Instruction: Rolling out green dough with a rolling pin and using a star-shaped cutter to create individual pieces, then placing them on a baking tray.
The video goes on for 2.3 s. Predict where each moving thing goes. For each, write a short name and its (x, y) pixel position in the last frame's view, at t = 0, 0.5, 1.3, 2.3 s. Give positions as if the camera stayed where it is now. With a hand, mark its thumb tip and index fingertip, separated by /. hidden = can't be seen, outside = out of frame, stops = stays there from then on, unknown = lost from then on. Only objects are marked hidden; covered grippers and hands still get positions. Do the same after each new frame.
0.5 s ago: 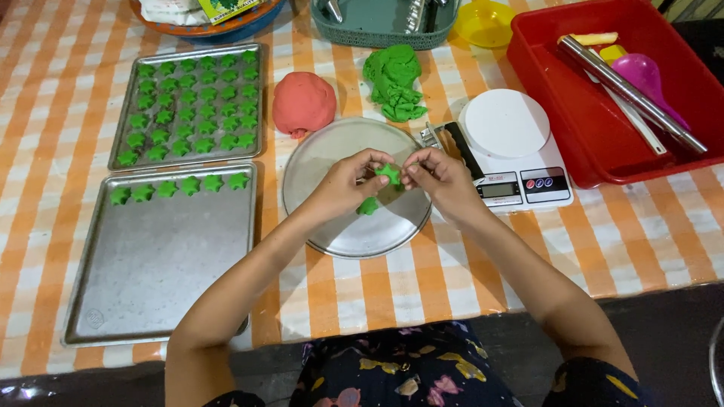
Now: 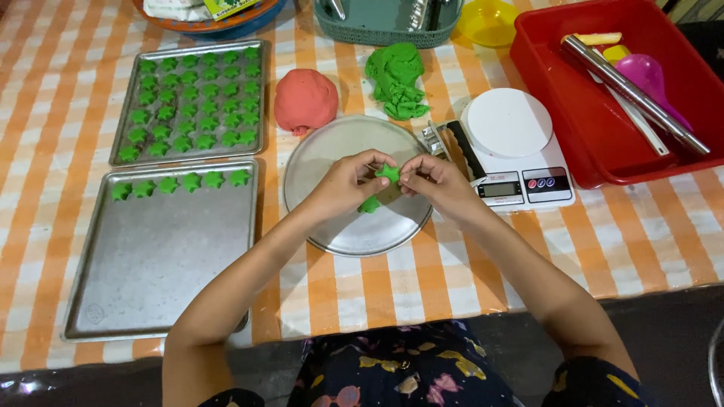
green star-shaped dough piece: (388, 173) (369, 172) (235, 198) (236, 199)
left hand: (386, 182)/(394, 165) (367, 181)/(375, 158) (230, 201)/(232, 188) (355, 201)/(371, 191)
right hand: (402, 177)/(399, 174) (403, 179)/(405, 176) (406, 183)/(398, 179) (405, 191)/(390, 189)

